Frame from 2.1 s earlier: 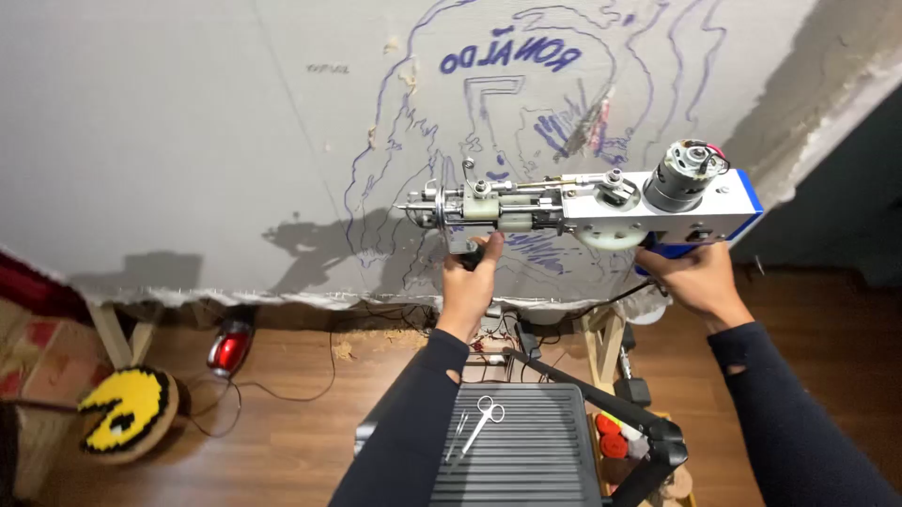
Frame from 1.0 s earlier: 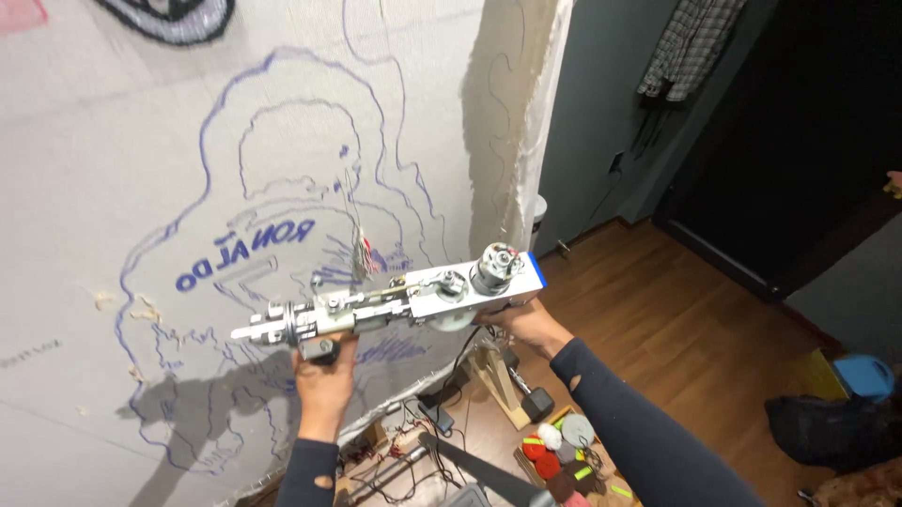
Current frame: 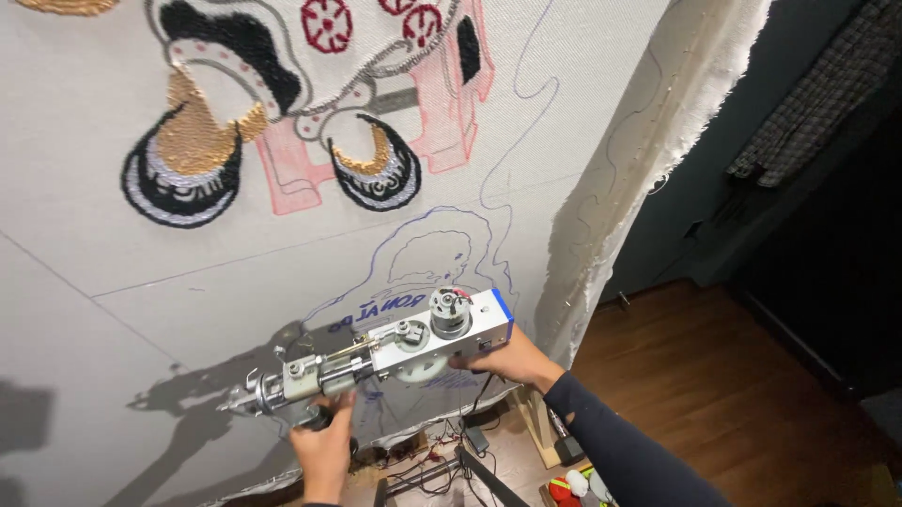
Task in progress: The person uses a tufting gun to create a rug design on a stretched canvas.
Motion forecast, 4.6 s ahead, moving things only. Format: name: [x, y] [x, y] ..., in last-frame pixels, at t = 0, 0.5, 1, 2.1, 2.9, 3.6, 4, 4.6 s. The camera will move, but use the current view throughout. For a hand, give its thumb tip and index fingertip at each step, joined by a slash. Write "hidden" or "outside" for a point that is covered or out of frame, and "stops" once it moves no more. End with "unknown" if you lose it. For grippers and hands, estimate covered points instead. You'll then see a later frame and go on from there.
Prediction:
silver and blue tufting gun: [392, 352] [345, 347] [379, 444] [216, 453] [366, 416] [420, 424] [437, 458] [472, 472]
beige yarn strand: hidden hidden [499, 312] [571, 380] [659, 410] [654, 389] [642, 324] [588, 328]
left hand: [348, 394]/[345, 410] [326, 311]/[329, 312] [468, 333]/[478, 308] [337, 338]/[327, 373] [452, 314]/[456, 293] [483, 308]/[470, 288] [520, 339]/[535, 323] [560, 351]/[567, 349]
right hand: [454, 368]/[453, 321] [498, 423]/[459, 378] [522, 313]/[495, 315] [824, 374]/[820, 361] [865, 265]/[850, 259] [787, 259]/[769, 246] [662, 294]/[647, 256] [620, 307]/[600, 280]

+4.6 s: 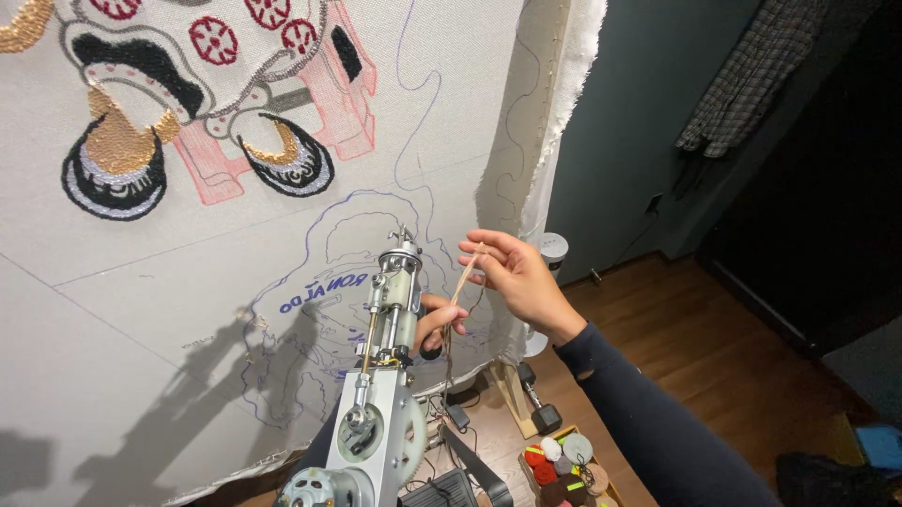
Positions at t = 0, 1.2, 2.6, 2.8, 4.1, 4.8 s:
silver and blue tufting gun: [372, 408] [366, 409] [383, 501] [386, 506] outside outside
beige yarn strand: [465, 279] [636, 332] [390, 346] [382, 351] [310, 405] [317, 394]
left hand: [446, 302]/[457, 301] [412, 304]/[410, 312] [385, 388]/[363, 376] [386, 389]/[371, 376] [346, 398]/[337, 398] [358, 394]/[351, 403]
right hand: [480, 256]/[468, 236] [672, 242]/[653, 238] [402, 386]/[376, 303] [401, 407]/[369, 315] [331, 416]/[324, 401] [334, 400]/[327, 386]

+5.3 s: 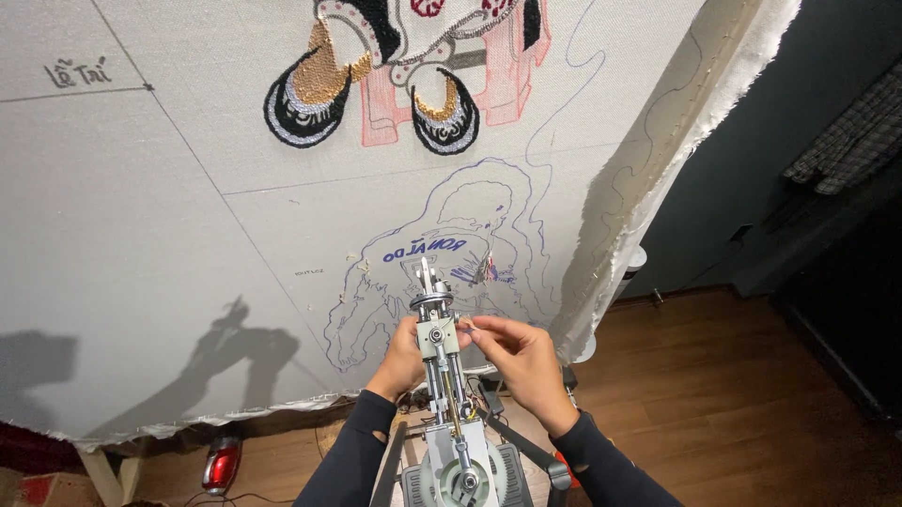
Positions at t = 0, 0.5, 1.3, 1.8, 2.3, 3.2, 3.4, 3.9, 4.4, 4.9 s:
silver and blue tufting gun: [455, 442] [448, 440] [438, 428] [426, 433] [432, 438] [433, 429] stops
beige yarn strand: [468, 328] [462, 326] [453, 322] [450, 325] [446, 328] [444, 316] [439, 320] [432, 307] stops
left hand: [463, 343]/[465, 325] [453, 346]/[444, 326] [439, 342]/[440, 318] [438, 344]/[439, 334] [435, 354]/[441, 331] [444, 343]/[450, 329] [444, 344]/[449, 332] [446, 341]/[440, 320] [448, 342]/[444, 322] [447, 340]/[446, 325]
right hand: [478, 336]/[472, 321] [464, 354]/[459, 309] [459, 322]/[468, 319] [447, 347]/[437, 322] [453, 326]/[463, 336] [458, 329]/[464, 316] [453, 332]/[464, 316] [449, 316]/[456, 294] [455, 316]/[463, 292] [442, 323]/[449, 294]

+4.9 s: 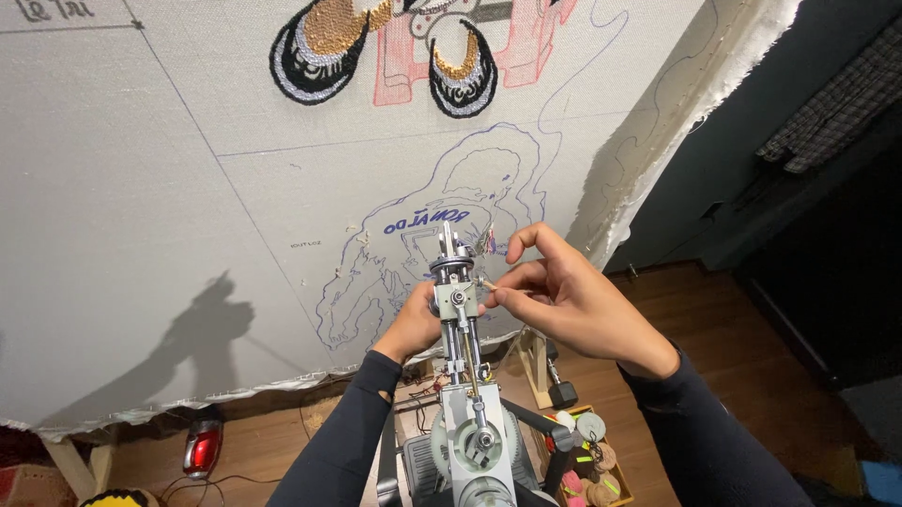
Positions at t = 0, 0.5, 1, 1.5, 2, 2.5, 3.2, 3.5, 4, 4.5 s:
silver and blue tufting gun: [472, 406] [470, 404] [474, 403] [475, 403] [475, 391] [454, 366] [458, 353] [469, 353] stops
beige yarn strand: [492, 286] [492, 278] [492, 272] [492, 266] [484, 284] hidden hidden hidden hidden hidden
wire threader with red tassel: [492, 238] [492, 238] [492, 238] [492, 238] [492, 238] [491, 232] [462, 218] [457, 220] [446, 225] [433, 231]
left hand: [478, 316]/[472, 301] [471, 313]/[464, 294] [465, 313]/[464, 294] [472, 323]/[472, 293] [470, 313]/[475, 291] [443, 295]/[448, 284] [444, 289]/[433, 276] [460, 287]/[458, 278] [460, 286]/[461, 275] [464, 303]/[454, 291]
right hand: [504, 296]/[509, 266] [471, 295]/[466, 263] [474, 295]/[477, 277] [513, 244]/[508, 248] [478, 279]/[472, 281] [496, 232]/[497, 227] [463, 183]/[467, 176] [449, 210]/[440, 202] [447, 210]/[435, 203] [453, 219]/[446, 220]

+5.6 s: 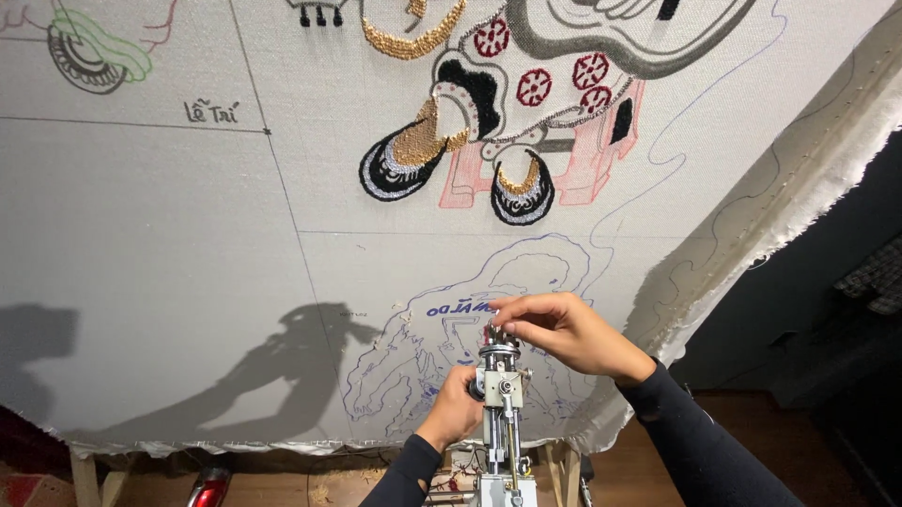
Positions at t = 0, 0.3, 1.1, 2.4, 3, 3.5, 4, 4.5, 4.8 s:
silver and blue tufting gun: [503, 472] [506, 478] [506, 482] [512, 489] stops
beige yarn strand: hidden hidden [520, 364] hidden [527, 362] [523, 348] [523, 347] [547, 357] [533, 357]
wire threader with red tassel: [488, 335] [471, 343] [470, 326] [483, 346] [487, 337] [491, 325] [493, 335] [655, 430] [655, 410]
left hand: [507, 403]/[505, 388] [506, 399]/[510, 380] [499, 396]/[502, 383] [508, 404]/[506, 389] [507, 397]/[506, 384] [512, 400]/[514, 386] [514, 402]/[514, 388] [518, 405]/[520, 385] [520, 396]/[529, 371]
right hand: [511, 330]/[495, 327] [534, 342]/[521, 324] [535, 379]/[535, 359] [527, 350]/[527, 330] [510, 335]/[500, 323] [509, 311]/[489, 314] [529, 329]/[516, 330] [593, 360]/[591, 364] [552, 385]/[545, 391]

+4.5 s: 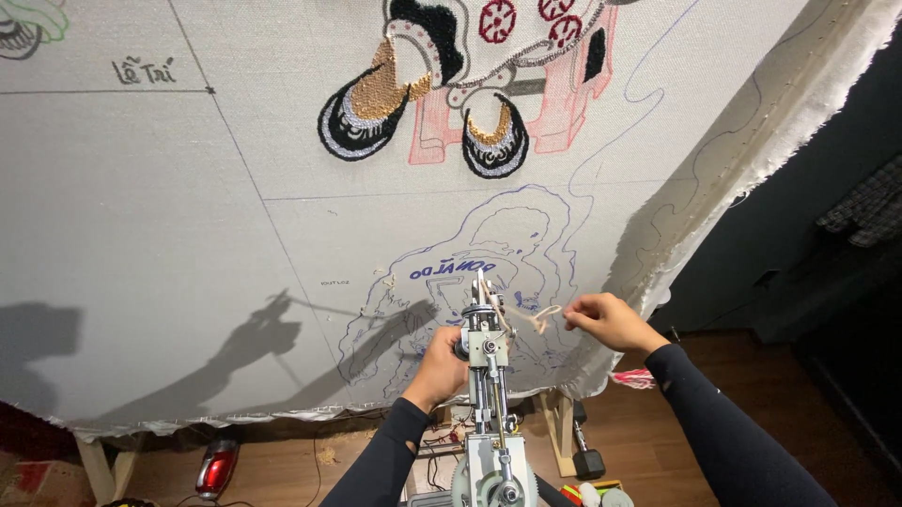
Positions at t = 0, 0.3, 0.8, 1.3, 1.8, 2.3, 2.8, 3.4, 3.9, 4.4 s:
silver and blue tufting gun: [495, 445] [497, 445] [487, 435] [489, 419] [480, 381] [473, 395] [455, 358] [527, 300] [577, 297] [596, 291]
beige yarn strand: [524, 315] [507, 316] [519, 324] [493, 304] [478, 302] [463, 310] [365, 279] [402, 244] [446, 234] [470, 223]
wire threader with red tassel: [630, 377] [630, 359] [629, 330] [629, 304] [579, 244] [581, 238] [606, 243] stops
left hand: [495, 364]/[496, 344] [497, 355]/[504, 330] [479, 350]/[471, 334] [492, 349]/[491, 332] [486, 336]/[490, 332] [465, 358]/[459, 348] [402, 343]/[410, 346] [446, 309]/[449, 314] [502, 304]/[502, 308] [515, 312]/[519, 311]
right hand: [569, 315]/[568, 319] [526, 342]/[520, 348] [550, 313]/[539, 319] [650, 228]/[647, 228] [620, 180]/[621, 176] [610, 184]/[616, 176] [602, 283]/[560, 312] [596, 358]/[589, 353] [643, 356]/[625, 335] [659, 350]/[631, 334]

